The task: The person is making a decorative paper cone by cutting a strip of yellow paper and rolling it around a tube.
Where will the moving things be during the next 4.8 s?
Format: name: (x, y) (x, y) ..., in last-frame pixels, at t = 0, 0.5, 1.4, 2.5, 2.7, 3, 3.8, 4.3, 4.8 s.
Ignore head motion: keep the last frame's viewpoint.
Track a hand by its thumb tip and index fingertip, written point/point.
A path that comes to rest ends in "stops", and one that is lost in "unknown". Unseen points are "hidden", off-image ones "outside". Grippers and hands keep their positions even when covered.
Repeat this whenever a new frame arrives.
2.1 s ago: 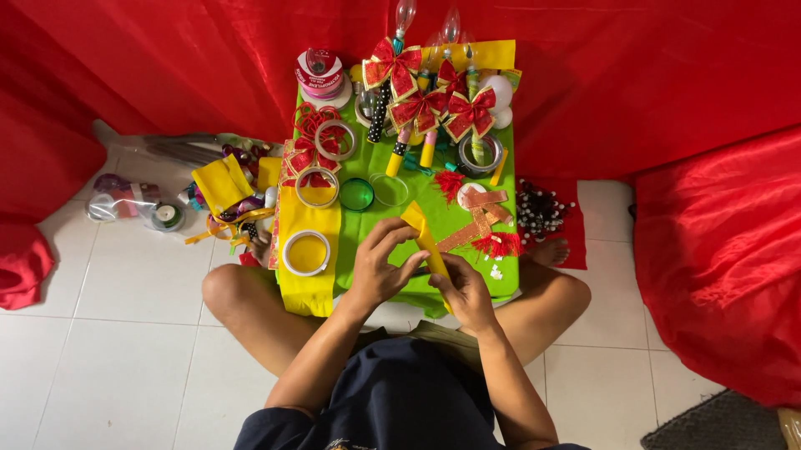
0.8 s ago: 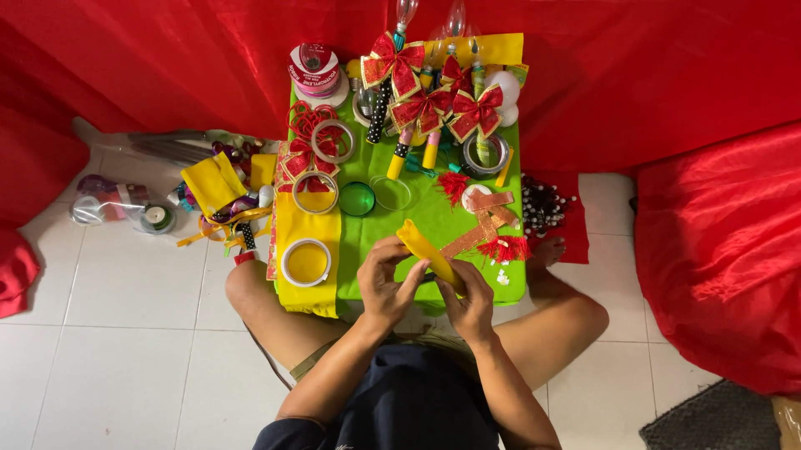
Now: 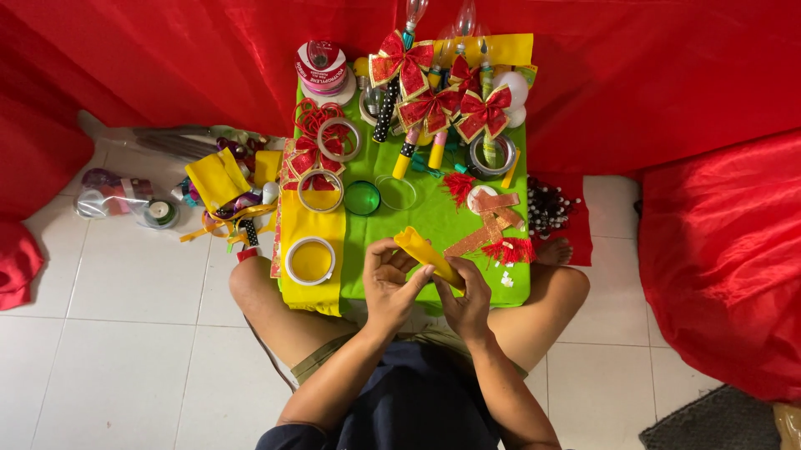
yellow paper-wrapped tube: (433, 260) (414, 253) (402, 253) (421, 266) (422, 268) (419, 272) (394, 289) stops
left hand: (434, 267)/(406, 242) (420, 270)/(423, 245) (402, 252)/(412, 223) (427, 278)/(434, 256) (425, 280)/(429, 252) (427, 282)/(430, 252) (428, 291)/(430, 262) stops
right hand: (437, 275)/(449, 259) (419, 282)/(440, 259) (408, 295)/(425, 275) (422, 281)/(431, 255) (422, 275)/(433, 264) (424, 275)/(436, 266) (440, 273)/(436, 266) (445, 278)/(429, 273) (441, 283)/(434, 276)

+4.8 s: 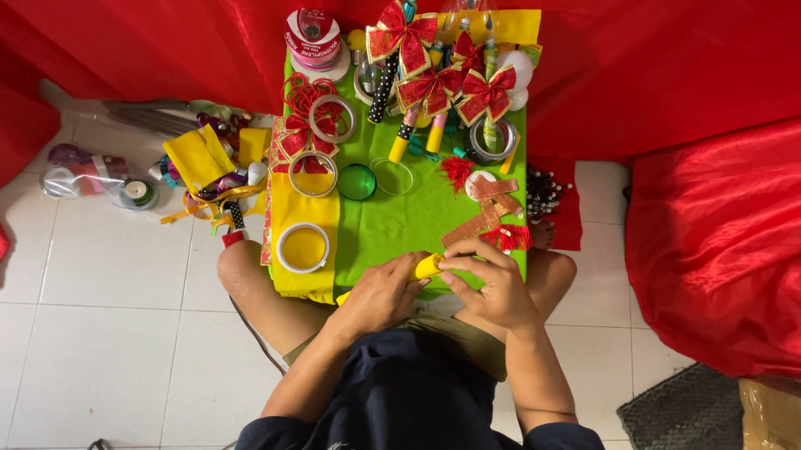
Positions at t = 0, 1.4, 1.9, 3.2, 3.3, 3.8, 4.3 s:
yellow paper-wrapped tube: (390, 280) (360, 277) (384, 270) (383, 277) (382, 277) (371, 261) (398, 265)
slim black scissors with yellow trim: hidden (445, 253) (460, 247) (456, 283) (455, 281) (526, 249) (441, 263)
left hand: (426, 282)/(430, 255) (370, 273)/(381, 249) (395, 271)/(405, 250) (428, 288)/(437, 267) (427, 287)/(436, 265) (401, 269)/(412, 251) (427, 293)/(431, 278)
right hand: (444, 275)/(436, 267) (439, 257)/(440, 252) (460, 254)/(451, 239) (453, 284)/(445, 284) (455, 283)/(449, 279) (529, 255)/(554, 250) (437, 276)/(430, 267)

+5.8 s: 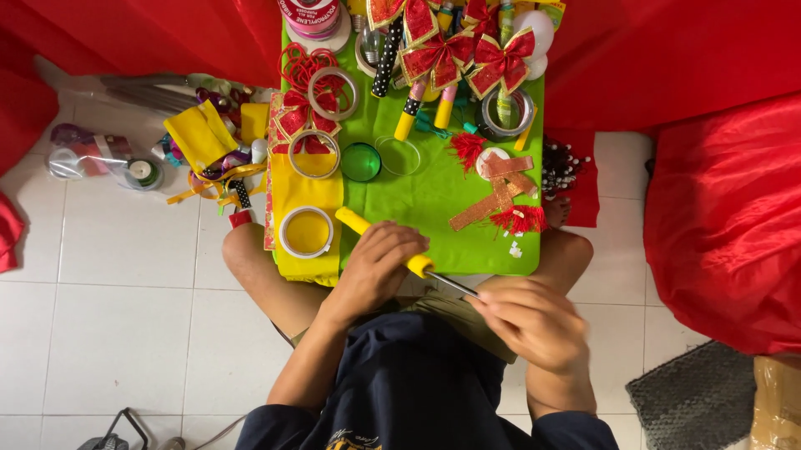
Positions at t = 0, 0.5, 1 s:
yellow paper-wrapped tube: (383, 241) (391, 239) (464, 248)
slim black scissors with yellow trim: (466, 290) (466, 251) (481, 247)
left hand: (415, 253)/(428, 247) (421, 267)/(423, 261) (447, 306)/(475, 306)
right hand: (467, 294)/(479, 303) (464, 262)/(459, 232) (459, 267)/(470, 258)

